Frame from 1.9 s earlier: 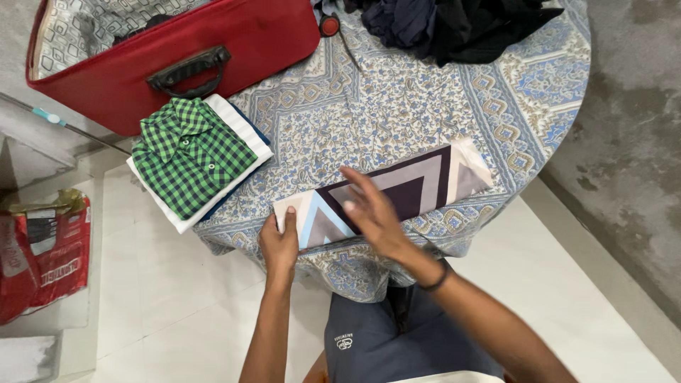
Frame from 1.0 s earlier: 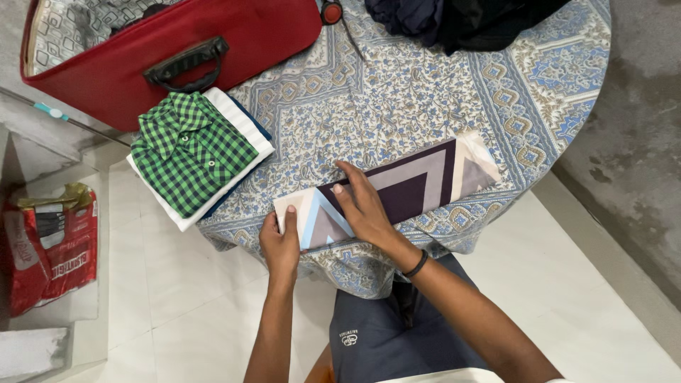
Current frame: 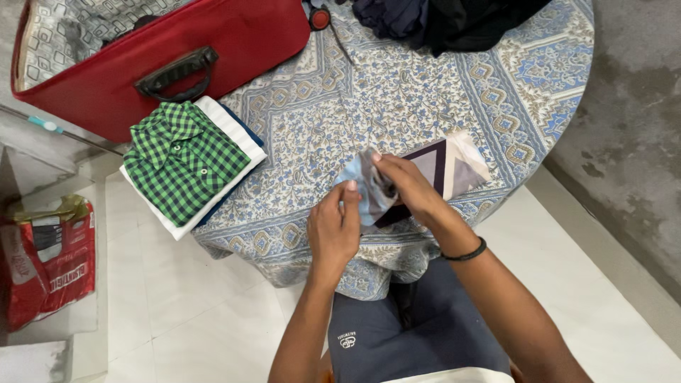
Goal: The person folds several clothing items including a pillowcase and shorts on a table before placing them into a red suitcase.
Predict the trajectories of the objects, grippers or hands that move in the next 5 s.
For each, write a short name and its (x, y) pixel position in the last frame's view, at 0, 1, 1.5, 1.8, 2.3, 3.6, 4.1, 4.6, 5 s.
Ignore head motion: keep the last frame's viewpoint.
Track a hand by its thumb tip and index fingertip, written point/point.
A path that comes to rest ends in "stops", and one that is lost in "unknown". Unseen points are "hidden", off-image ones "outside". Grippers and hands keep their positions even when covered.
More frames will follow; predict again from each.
purple and cream geometric pillowcase: (410, 181) (416, 178) (406, 178) (407, 180) (405, 178) (383, 191) (357, 200) (372, 192) (361, 191)
left hand: (352, 187)/(352, 185) (354, 196)/(349, 172) (365, 223)/(328, 202) (349, 234)/(341, 207) (359, 217)/(355, 188) (339, 196)/(328, 185) (336, 189)/(336, 182) (363, 201)/(357, 177) (370, 207)/(363, 175)
right hand: (376, 159)/(373, 179) (368, 189)/(369, 175) (354, 184)/(356, 168) (369, 181)/(372, 162) (379, 185)/(383, 156) (370, 216)/(366, 184) (374, 178)/(361, 180) (382, 184)/(391, 161) (361, 212)/(362, 171)

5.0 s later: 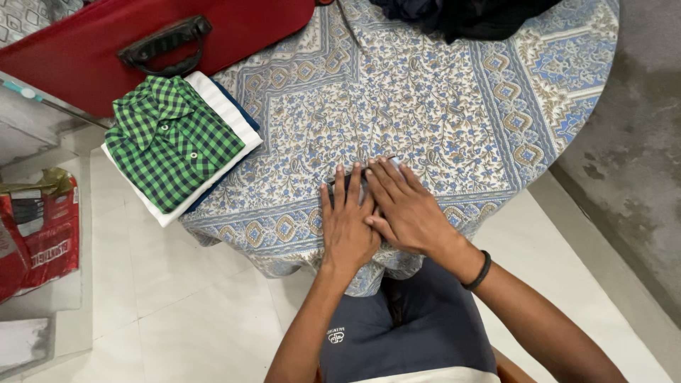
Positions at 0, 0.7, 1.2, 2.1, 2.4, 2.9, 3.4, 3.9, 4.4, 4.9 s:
purple and cream geometric pillowcase: (368, 191) (375, 198) (376, 204) (347, 212) (326, 229) (325, 233) (296, 226) (195, 162) (160, 118) (157, 126)
left hand: (377, 209)/(372, 174) (382, 210)/(372, 174) (355, 203)/(336, 203) (302, 221)/(320, 208) (294, 222)/(309, 210) (290, 221)/(298, 208) (247, 214)/(265, 219) (175, 189)/(189, 188) (152, 137)/(156, 153) (153, 130)/(130, 106)
right hand: (368, 216)/(372, 170) (371, 219)/(383, 168) (390, 192)/(413, 163) (371, 230)/(360, 208) (341, 290)/(322, 281) (333, 214)/(338, 198) (299, 205)/(309, 187) (202, 152)/(211, 130) (172, 111)/(171, 79) (154, 124)/(138, 93)

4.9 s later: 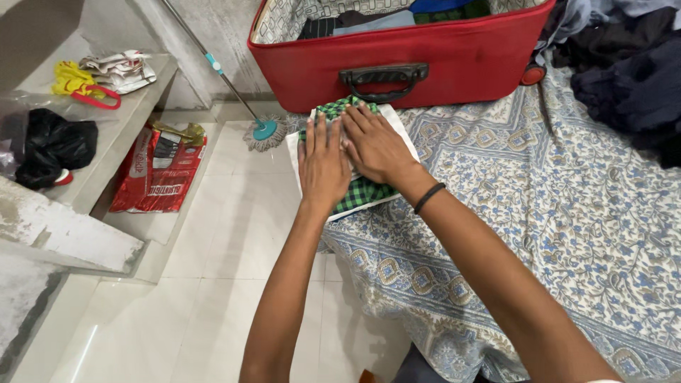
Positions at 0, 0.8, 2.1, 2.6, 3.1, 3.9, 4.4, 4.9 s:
purple and cream geometric pillowcase: (343, 144) (346, 145) (359, 125) stops
left hand: (342, 147)/(334, 120) (342, 156)/(332, 129) (367, 88)/(335, 38) (371, 66)/(328, 8) (341, 52)/outside (316, 80)/(325, 25) (330, 85)/(340, 43) (326, 88)/(353, 55)
right hand: (346, 143)/(345, 112) (349, 154)/(354, 121) (373, 71)/(362, 17) (377, 50)/outside (339, 40)/outside (313, 72)/(349, 33) (327, 74)/(364, 45) (321, 74)/(362, 53)

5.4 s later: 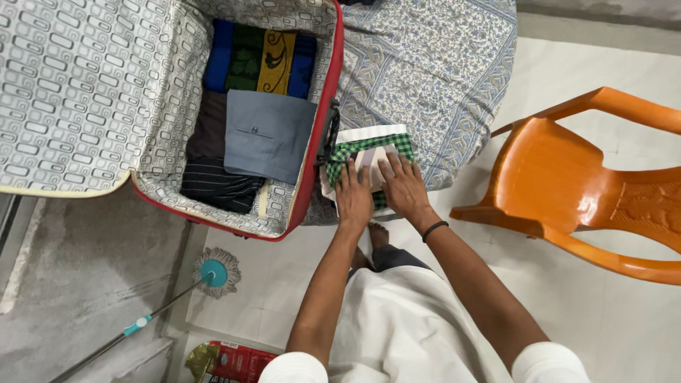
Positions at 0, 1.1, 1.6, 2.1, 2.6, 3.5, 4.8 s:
purple and cream geometric pillowcase: (373, 168) (352, 182) (266, 198) (298, 216) (303, 219) (299, 208) (269, 204)
left hand: (367, 189)/(363, 166) (338, 179)/(327, 173) (251, 189)/(251, 186) (290, 204)/(281, 201) (289, 206)/(281, 207) (289, 206)/(296, 188) (343, 170)/(321, 171)
right hand: (384, 185)/(383, 161) (362, 178)/(367, 158) (271, 187)/(280, 163) (312, 196)/(313, 194) (315, 198)/(318, 197) (300, 224)/(300, 209) (384, 171)/(408, 155)

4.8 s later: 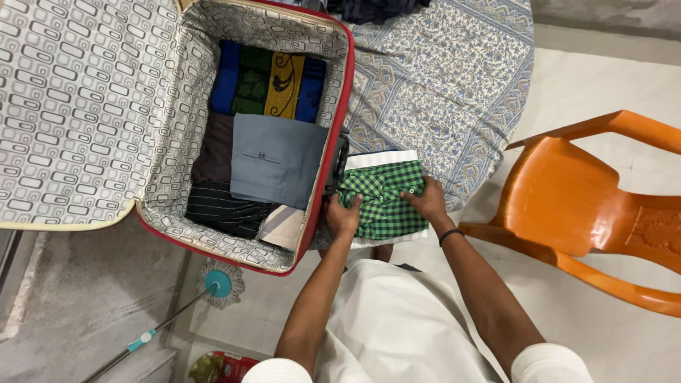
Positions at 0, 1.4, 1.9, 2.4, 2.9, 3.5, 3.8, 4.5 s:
green checked shirt: (383, 200) (393, 202) (396, 203) (364, 185) (279, 203) (240, 149) (252, 113) (258, 100)
left hand: (359, 195)/(335, 194) (376, 211)/(350, 193) (374, 205)/(362, 194) (325, 198)/(321, 178) (240, 215)/(232, 194) (190, 138)/(196, 131) (207, 97)/(209, 90) (217, 76)/(208, 66)
right hand: (401, 195)/(426, 178) (409, 195)/(412, 190) (414, 194)/(415, 189) (396, 163)/(392, 157) (305, 190)/(297, 165) (259, 148)/(266, 122) (269, 113)/(279, 89) (272, 99)/(289, 81)

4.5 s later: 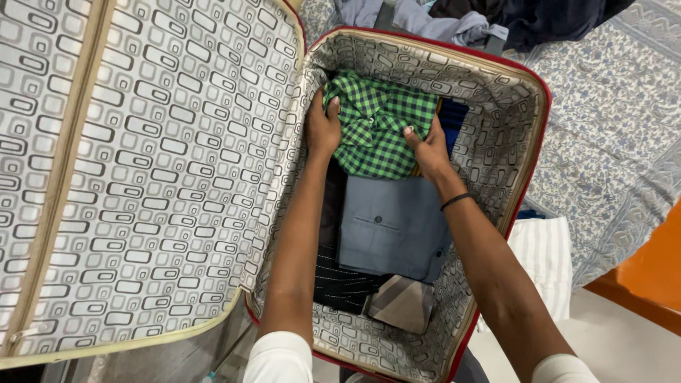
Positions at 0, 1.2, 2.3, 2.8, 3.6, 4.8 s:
green checked shirt: (380, 126) (375, 116) (372, 112) stops
white striped shirt: (534, 268) (534, 268) (534, 268) (534, 268) (506, 245) (610, 311)
left hand: (336, 97)/(322, 82) (376, 117)/(378, 87) (397, 153)/(398, 118) (524, 266)/(531, 254) (491, 272)/(462, 259) (447, 279)/(492, 230)
right hand: (404, 129)/(420, 104) (385, 131)/(398, 98) (416, 191)/(411, 154) (541, 242)/(544, 219) (528, 237)/(536, 223) outside

